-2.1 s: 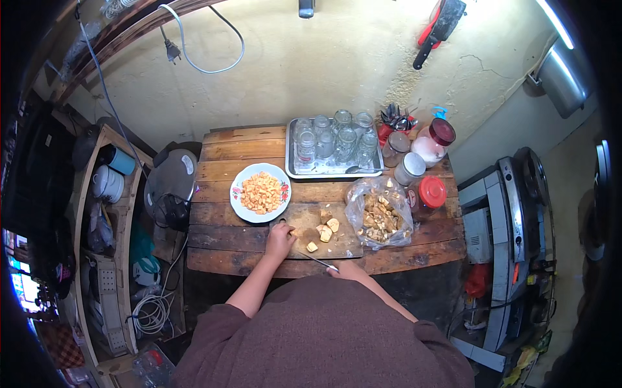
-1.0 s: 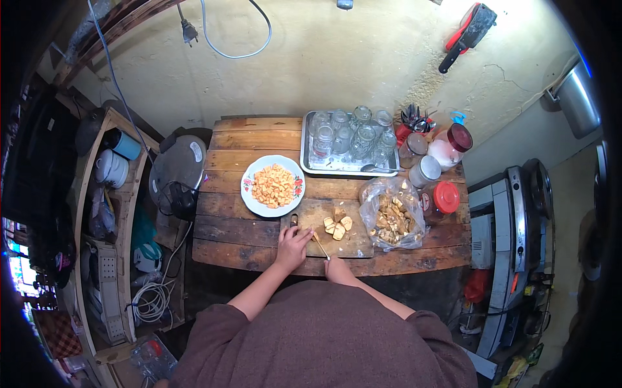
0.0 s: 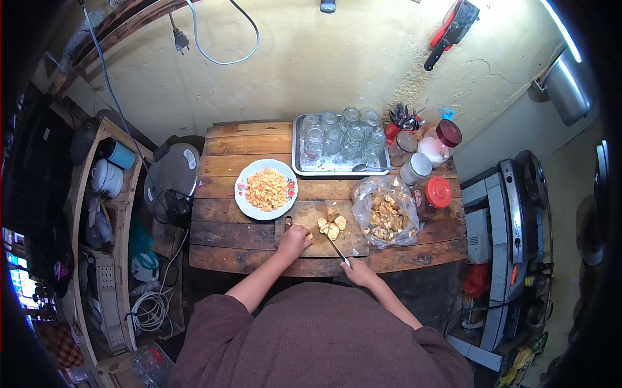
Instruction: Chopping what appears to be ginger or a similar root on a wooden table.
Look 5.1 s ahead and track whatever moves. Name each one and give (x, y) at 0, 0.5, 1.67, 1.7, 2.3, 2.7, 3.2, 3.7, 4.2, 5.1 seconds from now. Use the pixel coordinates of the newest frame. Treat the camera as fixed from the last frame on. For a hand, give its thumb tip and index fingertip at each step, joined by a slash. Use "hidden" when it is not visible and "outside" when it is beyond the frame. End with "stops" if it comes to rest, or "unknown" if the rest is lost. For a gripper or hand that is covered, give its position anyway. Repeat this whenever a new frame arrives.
small kitchen knife: (338, 251) (318, 248) (312, 246) (313, 246) (340, 237) (326, 246) (320, 245) (316, 250) (318, 250) (322, 251)
pale yellow root slice: (323, 223) (323, 223) (323, 223) (323, 223) (322, 222) (295, 222) (306, 241) stops
left hand: (311, 243)/(310, 236) (308, 242)/(306, 237) (305, 242)/(298, 236) (305, 242)/(298, 235) (322, 225)/(319, 213) (300, 226)/(295, 212) (298, 241)/(304, 224) (296, 247)/(306, 236) (304, 242)/(313, 238) (304, 245)/(304, 235)
right hand: (341, 264)/(346, 265) (322, 261)/(329, 264) (321, 262)/(328, 262) (321, 262)/(328, 262) (341, 251)/(346, 252) (330, 256)/(336, 257) (327, 256)/(333, 258) (320, 263)/(327, 263) (323, 261)/(329, 260) (326, 264)/(333, 266)

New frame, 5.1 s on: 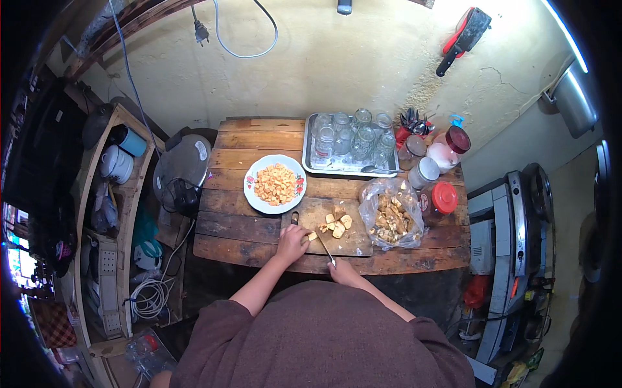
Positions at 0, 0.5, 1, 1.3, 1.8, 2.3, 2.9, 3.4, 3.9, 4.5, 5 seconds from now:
small kitchen knife: (326, 249) (322, 249) (319, 244) (340, 238) (340, 241) (328, 243) (322, 247) (323, 246) (324, 244) (341, 250) (321, 246)
pale yellow root chunk: (329, 219) (329, 219) (329, 219) (329, 219) (323, 214) (311, 239) stops
left hand: (309, 242)/(309, 232) (310, 241)/(308, 233) (310, 240)/(307, 234) (321, 231)/(319, 220) (322, 218)/(320, 206) (310, 242)/(313, 227) (300, 243)/(308, 233) (300, 243)/(307, 233) (306, 240)/(311, 230) (314, 241)/(316, 231) (311, 241)/(310, 228)
right hand: (329, 262)/(335, 265) (325, 261)/(331, 263) (327, 258)/(333, 258) (341, 252)/(346, 254) (342, 253)/(346, 256) (334, 255)/(340, 258) (328, 258)/(335, 259) (331, 254)/(338, 254) (334, 252)/(340, 251) (348, 260)/(355, 258) (323, 260)/(330, 262)

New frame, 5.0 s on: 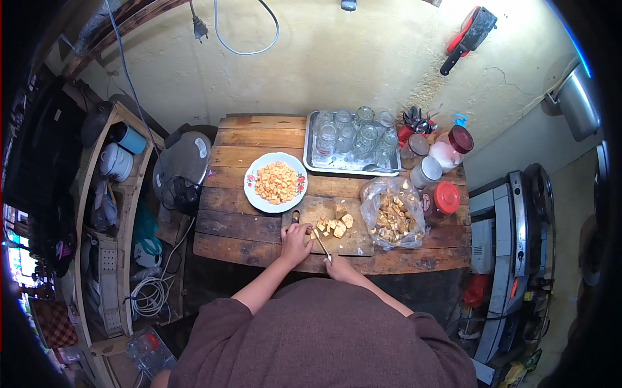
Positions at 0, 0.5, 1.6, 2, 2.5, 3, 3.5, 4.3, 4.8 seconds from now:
small kitchen knife: (322, 245) (322, 245) (346, 239) (347, 237) (331, 239) (326, 242) (325, 243) (336, 246) (357, 244)
yellow-brown root piece: hidden hidden (330, 223) (323, 216) (311, 234) (312, 235) (312, 236) (312, 235) (321, 227)
left hand: (312, 240)/(310, 227) (312, 240)/(311, 228) (331, 229)/(331, 216) (325, 222)/(324, 213) (306, 232)/(306, 224) (302, 234)/(310, 226) (306, 238)/(312, 230) (312, 238)/(312, 232) (321, 228)/(319, 225)
right hand: (324, 259)/(331, 261) (323, 259)/(330, 261) (344, 248)/(349, 250) (344, 247)/(348, 249) (336, 250)/(342, 253) (331, 250)/(339, 254) (331, 251)/(339, 252) (345, 255)/(354, 258) (360, 251)/(367, 255)

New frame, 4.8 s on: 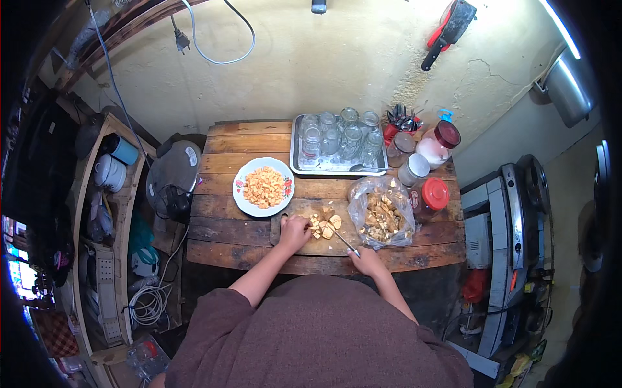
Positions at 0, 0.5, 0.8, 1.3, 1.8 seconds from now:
small kitchen knife: (347, 244) (333, 248) (326, 249) (329, 247) (319, 247)
left hand: (310, 230)/(308, 227) (301, 241)/(302, 230) stops
right hand: (350, 251)/(358, 255) (335, 255)/(344, 257) (330, 259)/(339, 260) (333, 257)/(341, 258) (324, 260)/(330, 260)

